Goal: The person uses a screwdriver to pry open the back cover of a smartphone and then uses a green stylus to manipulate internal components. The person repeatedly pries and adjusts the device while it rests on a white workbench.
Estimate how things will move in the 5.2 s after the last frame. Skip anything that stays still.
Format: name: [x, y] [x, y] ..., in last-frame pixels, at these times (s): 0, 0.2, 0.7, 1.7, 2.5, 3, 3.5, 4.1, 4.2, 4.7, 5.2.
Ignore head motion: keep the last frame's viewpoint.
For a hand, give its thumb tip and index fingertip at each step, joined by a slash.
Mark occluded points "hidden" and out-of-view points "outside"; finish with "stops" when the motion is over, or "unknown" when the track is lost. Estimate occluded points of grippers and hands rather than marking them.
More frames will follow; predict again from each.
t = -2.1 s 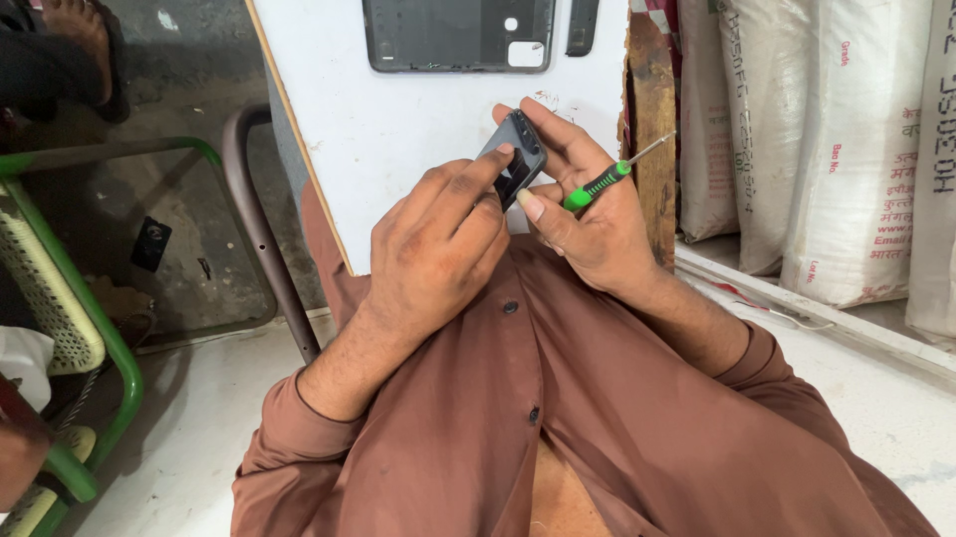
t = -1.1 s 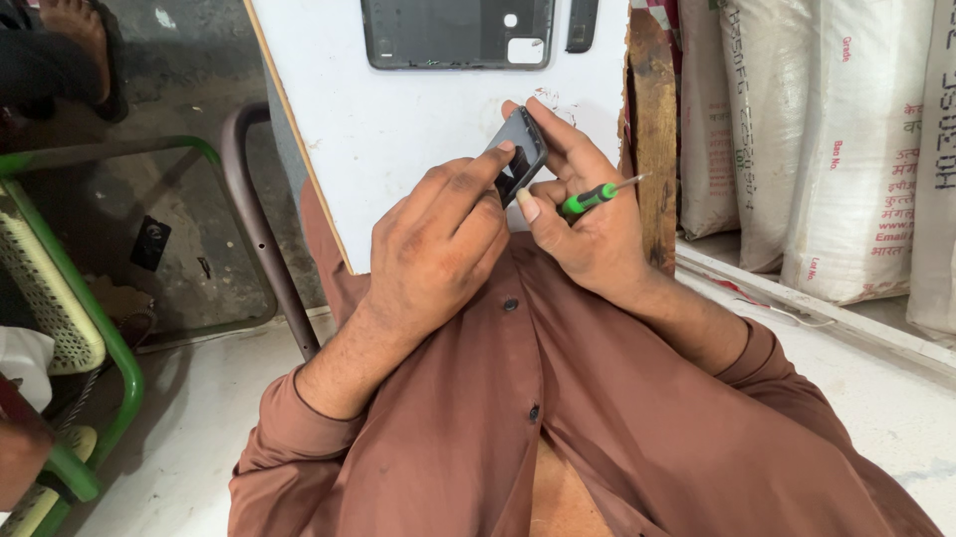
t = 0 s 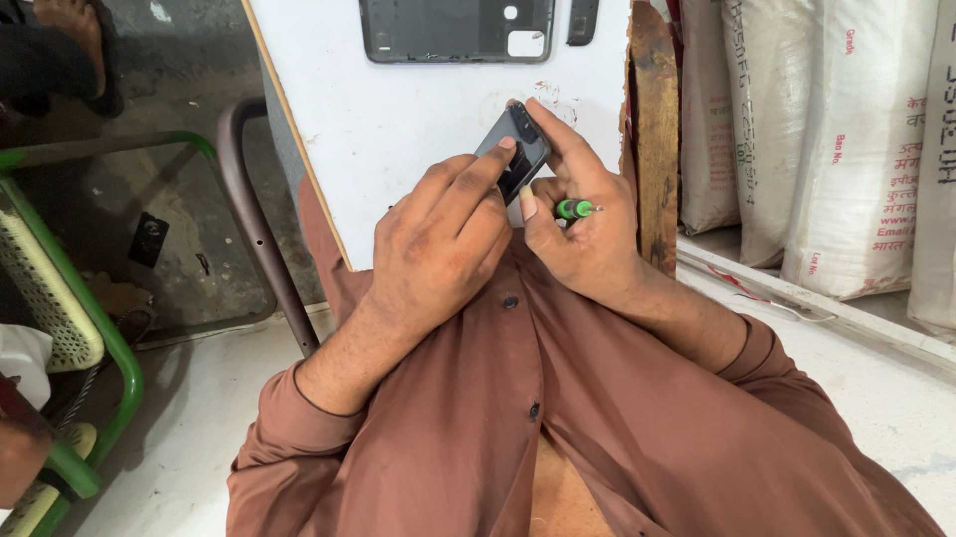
black smartphone without back cover: [502, 167] [502, 167] [502, 165] [489, 171] [475, 209] [431, 163] [414, 153] [417, 161] [418, 156] [436, 153] [437, 157]
green and black screwdriver: [578, 209] [576, 210] [586, 203] [618, 184] [624, 177] [609, 125] [564, 193] [576, 239] [573, 245] [565, 242] [566, 229]
left hand: [495, 199]/[484, 211] [495, 198]/[484, 210] [494, 197]/[482, 209] [482, 198]/[468, 194] [470, 194]/[452, 162] [456, 226]/[332, 93] [449, 174]/[364, 76] [459, 207]/[383, 90] [458, 208]/[401, 97] [449, 194]/[433, 93] [447, 193]/[446, 101]
right hand: [525, 195]/[534, 106] [523, 193]/[535, 106] [524, 194]/[535, 112] [538, 185]/[542, 101] [538, 201]/[534, 147] [528, 164]/[513, 125] [506, 192]/[489, 169] [508, 237]/[492, 200] [502, 257]/[488, 201] [496, 298]/[483, 216] [493, 298]/[482, 226]

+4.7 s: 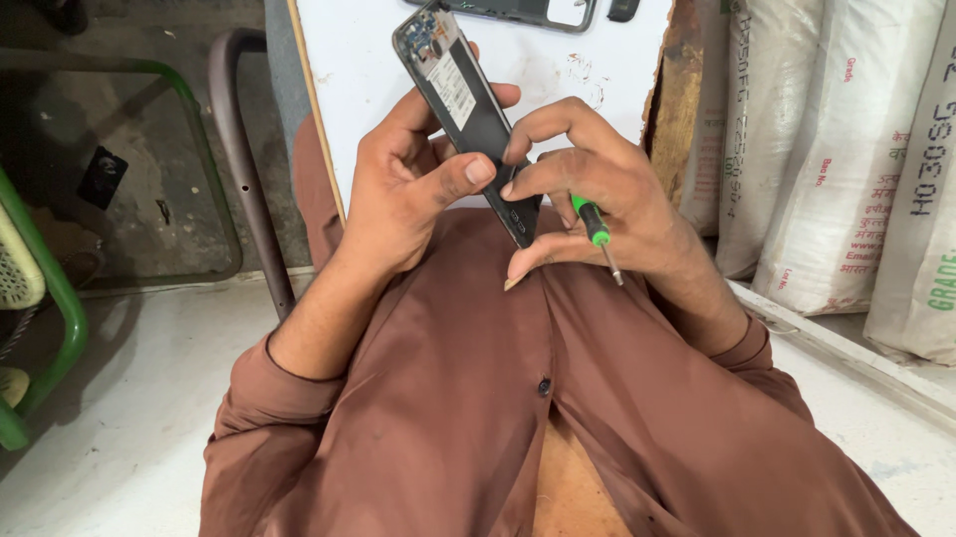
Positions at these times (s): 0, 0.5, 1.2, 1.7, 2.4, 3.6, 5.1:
black smartphone without back cover: [474, 121] [474, 125] [452, 108] [445, 158] [498, 194] [468, 168] [437, 119]
green and black screwdriver: [596, 230] [599, 217] [600, 218] [604, 210] [608, 207] [597, 217] [603, 223]
left hand: [485, 165]/[472, 58] [484, 164]/[485, 68] [491, 175]/[428, 45] [510, 237]/[420, 76] [545, 248]/[503, 149] [526, 236]/[456, 111] [471, 187]/[412, 37]
right hand: [514, 281]/[515, 194] [511, 280]/[513, 204] [522, 211]/[509, 172] [533, 205]/[551, 105] [536, 203]/[548, 108] [537, 194]/[548, 115] [525, 225]/[530, 145]

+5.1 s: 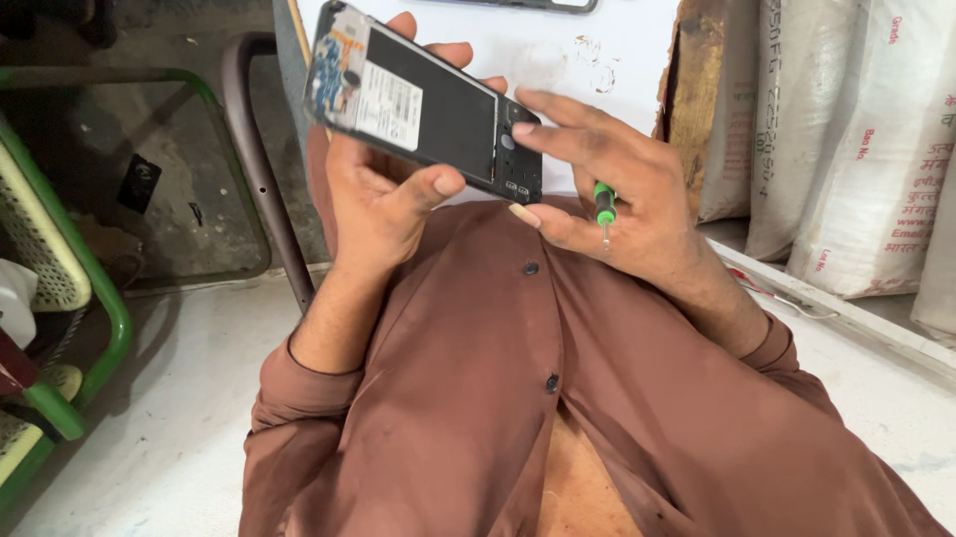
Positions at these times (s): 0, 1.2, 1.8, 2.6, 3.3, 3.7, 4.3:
black smartphone without back cover: [429, 110] [444, 97] [438, 101] [431, 108] [438, 102] stops
green and black screwdriver: [605, 210] [603, 205] [590, 219] [592, 204] [595, 202] [592, 208] [580, 227]
left hand: [462, 179]/[401, 28] [490, 156]/[413, 40] [486, 156]/[395, 52] [477, 152]/[403, 60] [488, 163]/[413, 60] [496, 166]/[414, 67] [497, 166]/[413, 60]
right hand: [525, 215]/[526, 133] [535, 214]/[514, 144] [532, 210]/[504, 145] [531, 197]/[510, 156] [523, 191]/[511, 171] [524, 191]/[520, 184] [522, 192]/[525, 193]

